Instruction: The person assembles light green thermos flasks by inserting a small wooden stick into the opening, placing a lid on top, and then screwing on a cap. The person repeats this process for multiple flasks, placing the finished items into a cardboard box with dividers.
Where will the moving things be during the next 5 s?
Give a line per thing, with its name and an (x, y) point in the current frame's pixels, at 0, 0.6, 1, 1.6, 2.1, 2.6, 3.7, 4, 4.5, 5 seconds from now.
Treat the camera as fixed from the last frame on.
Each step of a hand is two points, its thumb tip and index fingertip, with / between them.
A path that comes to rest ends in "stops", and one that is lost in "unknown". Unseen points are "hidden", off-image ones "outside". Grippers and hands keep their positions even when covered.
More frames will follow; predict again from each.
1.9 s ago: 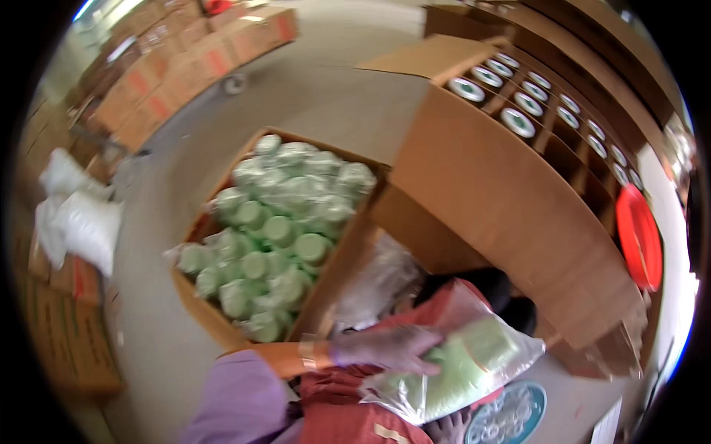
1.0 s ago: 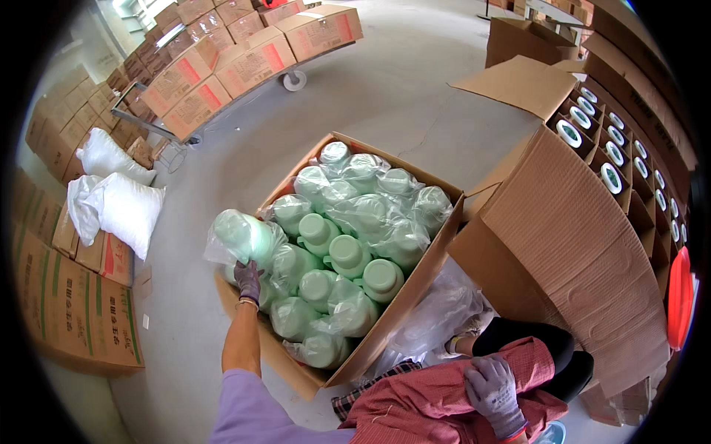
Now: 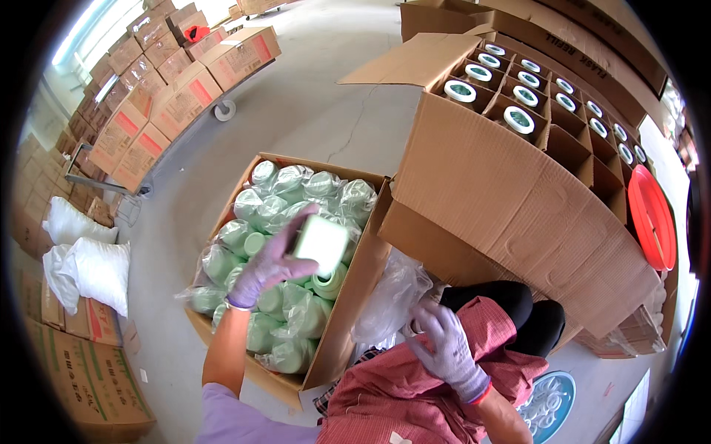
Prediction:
green flask body with handle: (328, 285) hidden hidden hidden (513, 294) (558, 306) (473, 278) (471, 275) (464, 275) (461, 268)
green cup-shaped flask cap: (321, 244) (575, 243) (658, 199) (651, 195) (655, 168) (645, 181) stops
wooden-handled knife: hidden (669, 227) (669, 227) (669, 227) (638, 256) (590, 288) (506, 328) (500, 333) (487, 342) (480, 354)
left hand: (320, 272)/(319, 211) (343, 271)/(335, 259) (334, 257)/(323, 243) (356, 219)/(345, 181) (459, 299)/(458, 268) (531, 338)/(532, 226) (474, 329)/(505, 289) (474, 328)/(505, 293) (476, 331)/(488, 303) (474, 317)/(494, 290)
right hand: (409, 342)/(415, 311) (555, 276)/(578, 255) (654, 209)/(660, 199) (648, 208)/(648, 202) (672, 216)/(671, 213) (575, 308)/(564, 294) (508, 342)/(514, 325) (514, 340)/(520, 324) (489, 352)/(491, 352) (499, 343)/(508, 328)

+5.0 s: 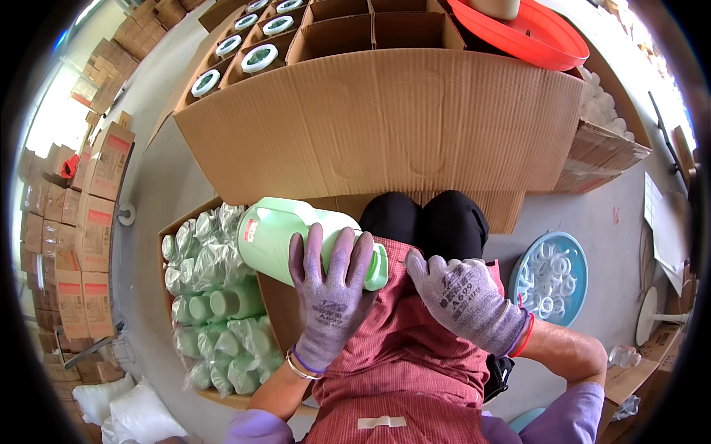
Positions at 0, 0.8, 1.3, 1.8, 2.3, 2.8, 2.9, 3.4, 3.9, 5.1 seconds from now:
green flask body with handle: (304, 244) (312, 246) (315, 261) (343, 209) (405, 306) (407, 291) (410, 292) (414, 306) (421, 343) (401, 295)
wooden-handled knife: (401, 309) (398, 337) (395, 297) (512, 36) (529, 34) stops
round green flask base: hidden hidden hidden (411, 171) (408, 287) (414, 275) (405, 266) (417, 278) (406, 199) (394, 10)
left hand: (374, 273)/(365, 238) (367, 289)/(348, 268) (340, 292)/(281, 257) (315, 273)/(254, 241) (392, 287)/(378, 248) (351, 260)/(357, 250) (326, 254)/(342, 249) (367, 283)/(372, 242) (350, 237)/(381, 192) (414, 281)/(426, 259)
right hand: (424, 283)/(423, 262) (390, 325)/(373, 347) (405, 307)/(400, 303) (522, 49)/(525, 14) (418, 334)/(415, 305) (429, 314)/(428, 298) (465, 272)/(466, 254) (453, 292)/(458, 238) (381, 289)/(372, 221) (278, 81)/(262, 63)

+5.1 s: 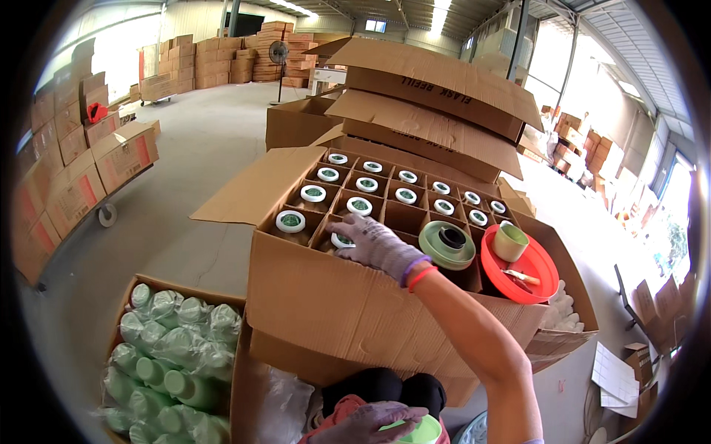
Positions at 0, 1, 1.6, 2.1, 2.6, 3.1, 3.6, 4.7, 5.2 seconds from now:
green flask body with handle: (409, 432) outside outside outside (323, 442) (388, 438) outside outside outside
round green flask base: (448, 244) (448, 244) (448, 244) (448, 244) (448, 244) (448, 244) (444, 241) (401, 425) outside
silver glass flask liner: (344, 241) (390, 374) (317, 413) outside (337, 440) (366, 427) (400, 435) hidden hidden
left hand: (405, 427)/(417, 415) (349, 372)/(367, 350) (301, 418)/(300, 380) outside/(273, 437) outside/(279, 424) (367, 441)/(383, 407) outside/(390, 427) outside/(412, 430) outside/(405, 438)
right hand: (342, 252)/(335, 227) (427, 402)/(417, 364) outside outside/(349, 432) outside/(365, 409) outside (455, 250)/(451, 227) (436, 397)/(423, 388) (393, 427)/(371, 418)

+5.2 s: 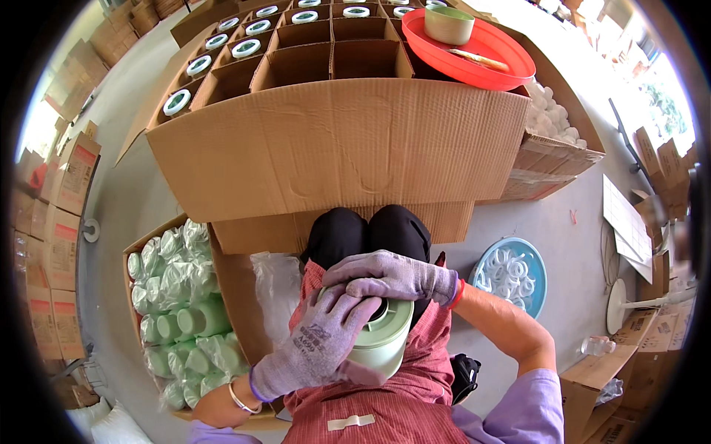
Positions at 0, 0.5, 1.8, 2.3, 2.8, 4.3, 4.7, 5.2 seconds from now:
green flask body with handle: (372, 346) (399, 364) (385, 296) (376, 294) (319, 278) (307, 276) (325, 287) (304, 313)
round green flask base: (372, 314) (458, 362) (450, 283) (442, 279) (370, 267) (353, 263) (365, 261) (344, 298)
red-handled two-prong tool: (469, 54) (469, 54) (469, 54) (469, 54) (469, 54) (401, 301) (387, 266) (469, 52)
left hand: (383, 379)/(375, 299) (376, 330)/(377, 313) (348, 268)/(357, 264) (332, 251)/(336, 246) (269, 251)/(273, 256) (283, 248)/(289, 240) (269, 270)/(271, 263) (275, 277)/(285, 234)
right hand: (351, 288)/(331, 280) (461, 364)/(461, 356) (460, 263)/(449, 223) (451, 307)/(435, 217) (472, 55)/(474, 46) (387, 274)/(378, 268) (373, 281)/(373, 253) (472, 65)/(473, 57)

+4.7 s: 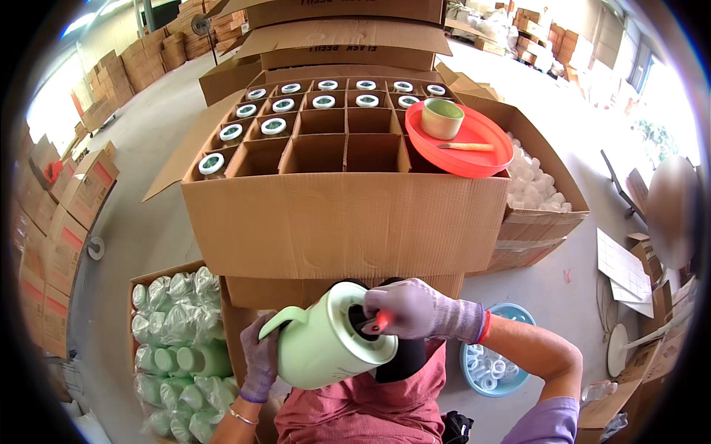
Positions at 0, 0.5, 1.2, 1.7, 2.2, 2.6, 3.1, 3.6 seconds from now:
green flask body with handle: (327, 342) (313, 361) (285, 317) (308, 304) (310, 309) (312, 306) (307, 287) (290, 274)
green cup-shaped flask cap: (441, 119) (441, 119) (441, 119) (441, 119) (441, 119) (441, 119) (441, 119) (443, 96)
round green flask base: (362, 322) (343, 353) hidden hidden hidden hidden hidden hidden
red-handled two-prong tool: (380, 322) (454, 143) (463, 156) stops
white plastic stopper: hidden hidden hidden (460, 263) (387, 316) (384, 307) (370, 289) (359, 273)
left hand: (279, 323)/(280, 318) (284, 330)/(295, 295) (248, 350)/(265, 346) (290, 344)/(298, 330) (302, 347)/(310, 338) (304, 345)/(313, 338) (308, 332)/(316, 322) (282, 324)/(289, 307)
right hand: (369, 335)/(369, 313) (457, 152)/(458, 144) (492, 212)/(496, 201) (460, 281)/(477, 247) (374, 330)/(399, 313) (361, 324)/(388, 316) (359, 313)/(364, 265) (430, 116)/(450, 82)

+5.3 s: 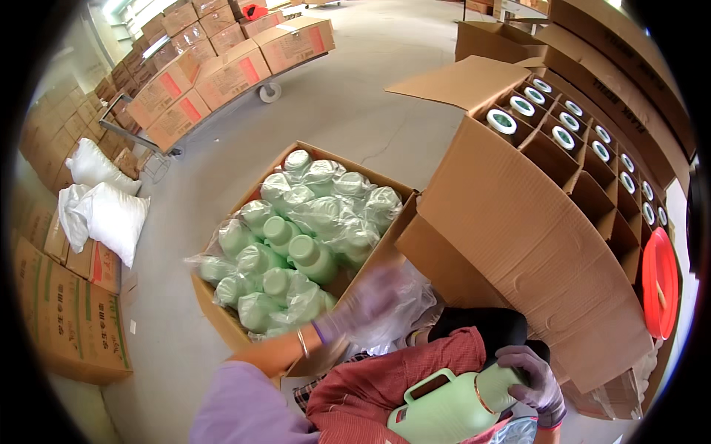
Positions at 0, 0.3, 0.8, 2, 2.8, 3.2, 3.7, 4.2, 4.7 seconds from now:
green flask body with handle: (447, 412) (449, 397) (452, 396) (449, 417) (449, 417) (449, 417) (430, 412) (374, 368) (314, 257)
green cup-shaped flask cap: (500, 386) (508, 379) (508, 386) (499, 383) (499, 383) (499, 383) (489, 380) (338, 304) (275, 234)
clear plastic bag: (256, 215) (252, 212) (270, 212) (608, 350) (609, 315) (543, 363) (461, 391) (362, 356) (304, 252)
left hand: (397, 306)/(410, 290) (270, 223)/(267, 215) (268, 216)/(270, 211) (459, 260)/(513, 230) (500, 308)/(510, 292) (444, 378)/(465, 350) (374, 394)/(393, 377) (329, 364)/(347, 357) (304, 282)/(305, 275)
right hand: (516, 390)/(510, 358) (537, 365)/(525, 355) (537, 364)/(529, 348) (513, 282)/(507, 271) (561, 345)/(593, 332) (479, 427)/(491, 417) outside (427, 422)/(428, 406) (411, 356)/(407, 341)

